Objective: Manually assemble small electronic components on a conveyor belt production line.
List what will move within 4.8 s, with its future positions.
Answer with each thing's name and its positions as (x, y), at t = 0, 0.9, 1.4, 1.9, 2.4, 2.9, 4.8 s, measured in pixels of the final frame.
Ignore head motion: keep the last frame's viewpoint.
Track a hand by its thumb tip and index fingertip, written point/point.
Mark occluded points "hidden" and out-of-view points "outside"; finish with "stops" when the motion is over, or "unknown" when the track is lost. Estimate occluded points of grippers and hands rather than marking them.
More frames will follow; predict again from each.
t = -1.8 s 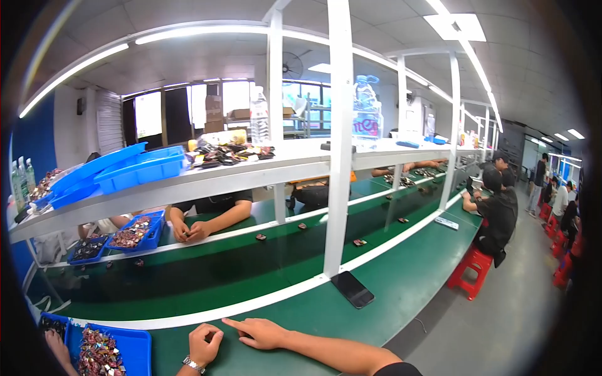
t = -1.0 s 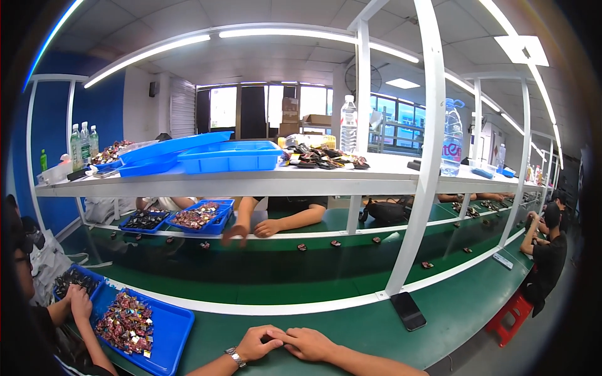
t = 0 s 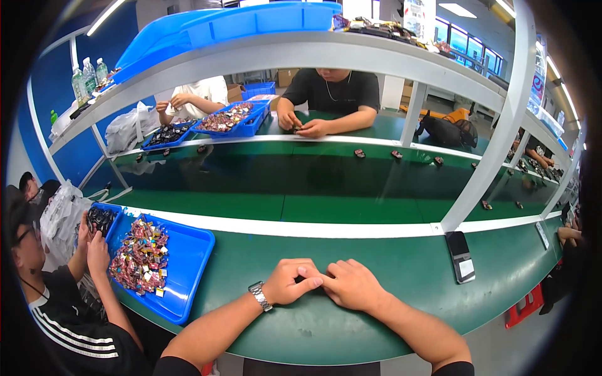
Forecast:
left hand: (320, 279)/(313, 282) (321, 280)/(313, 282) (323, 278)/(317, 277) (323, 278)/(314, 278) (326, 283)/(316, 281) (325, 287)/(318, 283) (303, 264)/(315, 295)
right hand: (327, 287)/(317, 278) (328, 288)/(316, 278) (330, 283)/(318, 275) (331, 285)/(319, 275) (339, 279)/(306, 273) (336, 277)/(302, 275) (332, 283)/(305, 283)

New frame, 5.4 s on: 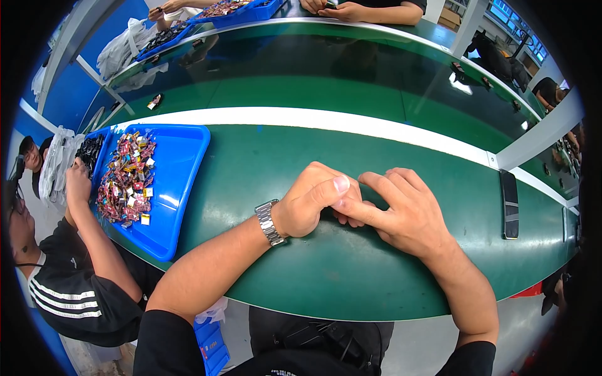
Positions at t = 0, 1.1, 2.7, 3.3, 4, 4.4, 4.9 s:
small black component with red circuit board and white-yellow battery: (155, 101) (155, 101) (155, 101) (155, 101) (155, 101) (131, 89) (351, 124)
right hand: (366, 207)/(340, 200) (364, 205)/(328, 199) (384, 176)/(407, 123) (395, 123)/(407, 87) (199, 84)/(194, 87) (238, 85)/(237, 83) (376, 135)/(377, 129)

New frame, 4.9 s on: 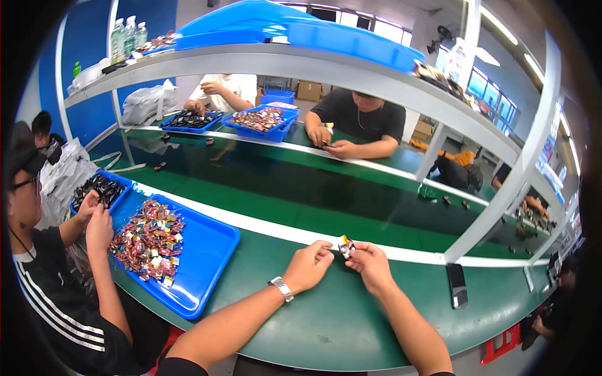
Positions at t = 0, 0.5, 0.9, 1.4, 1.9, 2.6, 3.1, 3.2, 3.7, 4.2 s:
small black component with red circuit board and white-yellow battery: (347, 248) (357, 260) (359, 265) (346, 260) (348, 260) (356, 262) (361, 261) stops
left hand: (329, 255)/(329, 246) (320, 260)/(325, 249) (323, 264)/(330, 251) (323, 261)/(327, 250) (323, 266)/(329, 251) (322, 265)/(330, 255) (321, 262)/(328, 253) stops
right hand: (351, 250)/(351, 246) (331, 267)/(337, 254) (332, 265)/(332, 255) (337, 268)/(334, 260) (332, 271)/(331, 265) (331, 272)/(332, 269) (329, 270)/(329, 264) stops

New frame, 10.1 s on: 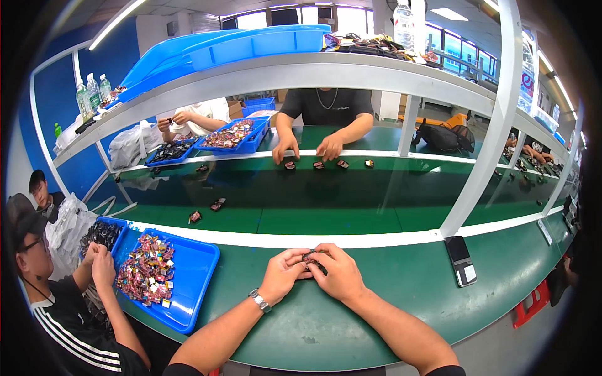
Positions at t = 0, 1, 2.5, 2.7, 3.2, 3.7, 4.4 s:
small black component with red circuit board and white-yellow battery: (309, 259) (299, 262) (350, 211) (357, 211) (376, 211) stops
small black component with red circuit board: (218, 204) (218, 204) (218, 204) (218, 204) (218, 204) (239, 213) (312, 251)
left hand: (305, 262)/(309, 251) (301, 262)/(308, 252) (320, 264)/(322, 264) (322, 268)/(324, 268) (327, 275)/(331, 272) (325, 270)/(328, 267) (304, 256)/(312, 248)
right hand: (312, 264)/(312, 257) (309, 267)/(308, 260) (347, 206)/(347, 202) (341, 201)/(342, 194) (268, 210)/(251, 194) (283, 217)/(285, 198) (319, 268)/(314, 252)

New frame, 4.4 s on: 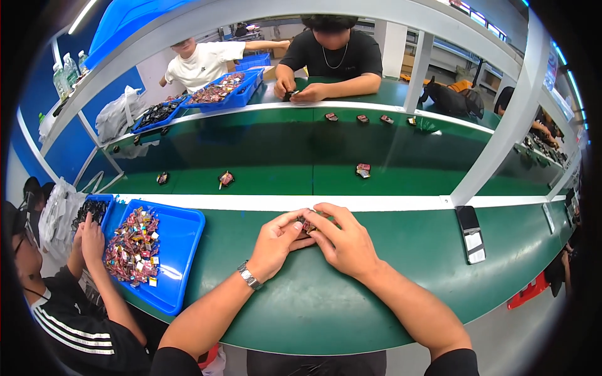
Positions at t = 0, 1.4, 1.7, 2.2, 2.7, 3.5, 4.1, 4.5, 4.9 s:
right hand: (316, 235)/(310, 217) (313, 239)/(311, 233) (307, 238)/(306, 232) (306, 238)/(301, 232) (307, 238)/(301, 229) (308, 238)/(303, 228) (315, 231)/(311, 225) stops

